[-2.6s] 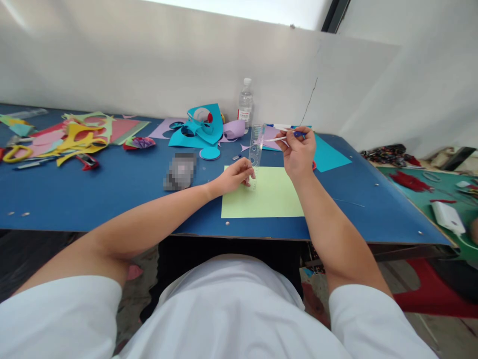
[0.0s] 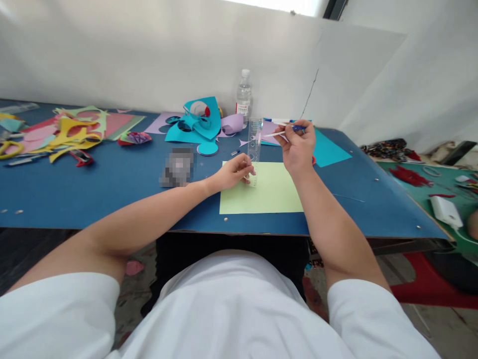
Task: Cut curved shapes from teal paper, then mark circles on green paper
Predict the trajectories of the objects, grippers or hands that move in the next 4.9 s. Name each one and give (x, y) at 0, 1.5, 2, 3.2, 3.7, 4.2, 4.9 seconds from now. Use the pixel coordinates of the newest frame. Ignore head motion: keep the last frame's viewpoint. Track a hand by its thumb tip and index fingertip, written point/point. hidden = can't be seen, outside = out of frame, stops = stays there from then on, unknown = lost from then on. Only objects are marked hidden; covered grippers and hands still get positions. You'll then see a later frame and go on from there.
white and blue drawing compass: (286, 129) (285, 128) (285, 128) (286, 129) (265, 162) (280, 147) (270, 156)
clear plastic stencil ruler: (254, 148) (254, 148) (254, 149) (254, 149) (255, 148) (263, 149) (261, 156)
left hand: (258, 168)/(247, 167) (258, 169)/(246, 167) (258, 169)/(246, 167) (259, 170)/(247, 168) (259, 170)/(248, 167) (250, 157)/(240, 159) (251, 192)/(253, 191)
right hand: (284, 118)/(293, 125) (284, 119)/(292, 123) (284, 120)/(293, 124) (284, 118)/(293, 124) (254, 154)/(258, 155) (272, 134)/(275, 142) (266, 145)/(269, 147)

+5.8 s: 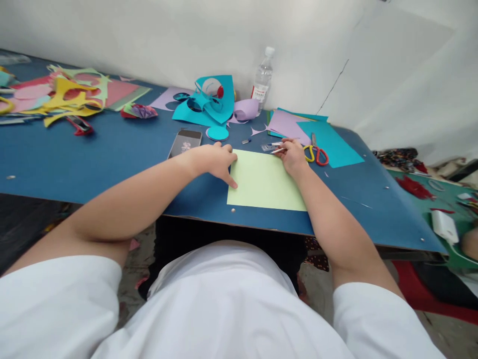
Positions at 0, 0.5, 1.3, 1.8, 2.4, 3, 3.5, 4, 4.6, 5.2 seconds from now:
white and blue drawing compass: (279, 148) (267, 140) (257, 135) (253, 138) (250, 138) (251, 138) (251, 139) (250, 138) (249, 139) (245, 141)
clear plastic stencil ruler: (271, 148) (276, 146) (286, 143) stops
left hand: (234, 187)/(235, 161) (231, 201)/(238, 165) (230, 202)/(237, 166) (234, 201)/(241, 166) (232, 201)/(242, 168) (231, 200)/(242, 163) (231, 200)/(243, 164) (237, 176)/(236, 166) (237, 176)/(241, 152) (242, 177)/(236, 156)
right hand: (275, 146)/(283, 140) (263, 141)/(265, 130) (250, 132)/(262, 129) (244, 128)/(256, 131) (241, 131)/(253, 132) (238, 138)/(247, 132) (240, 138)/(246, 131) (239, 138)/(246, 130) (237, 138)/(245, 134) (235, 143)/(238, 138)

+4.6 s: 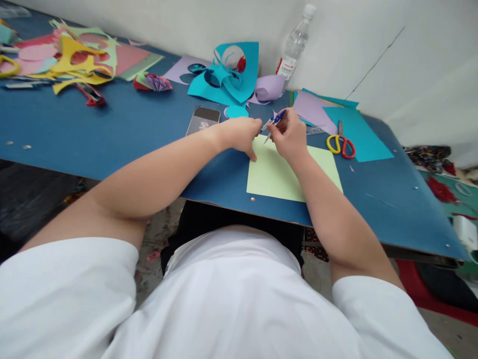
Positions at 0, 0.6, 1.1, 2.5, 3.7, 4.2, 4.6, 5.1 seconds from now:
right hand: (261, 120)/(267, 116) (256, 126)/(259, 120) (254, 129)/(258, 122) (257, 128)/(256, 121) (260, 124)/(265, 117) (263, 118)/(261, 114) (266, 116)/(262, 117) (264, 119)/(260, 119)

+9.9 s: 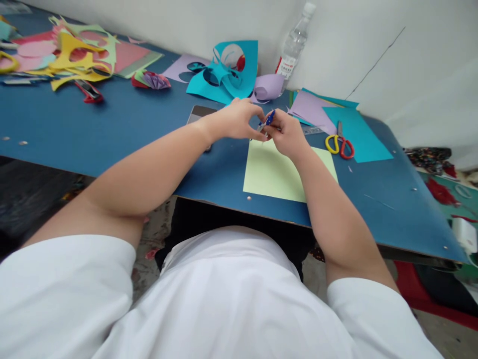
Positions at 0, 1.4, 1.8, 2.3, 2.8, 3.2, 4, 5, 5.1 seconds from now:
white and blue drawing compass: (267, 122) (264, 126) (262, 127) (270, 123) (276, 133) (269, 137) (267, 129) (263, 136) (264, 138)
left hand: (265, 143)/(265, 124) (259, 133)/(255, 134) (252, 159)/(252, 140) (251, 159)/(252, 134) (252, 158)/(254, 136) (251, 161)/(254, 136) stops
right hand: (254, 124)/(255, 119) (267, 117)/(269, 121) (261, 116)/(266, 118) (278, 113)/(276, 117) (282, 122)/(290, 125) (264, 123)/(269, 128) (260, 100)/(266, 111) (268, 122)/(272, 129) (271, 125)/(279, 130)

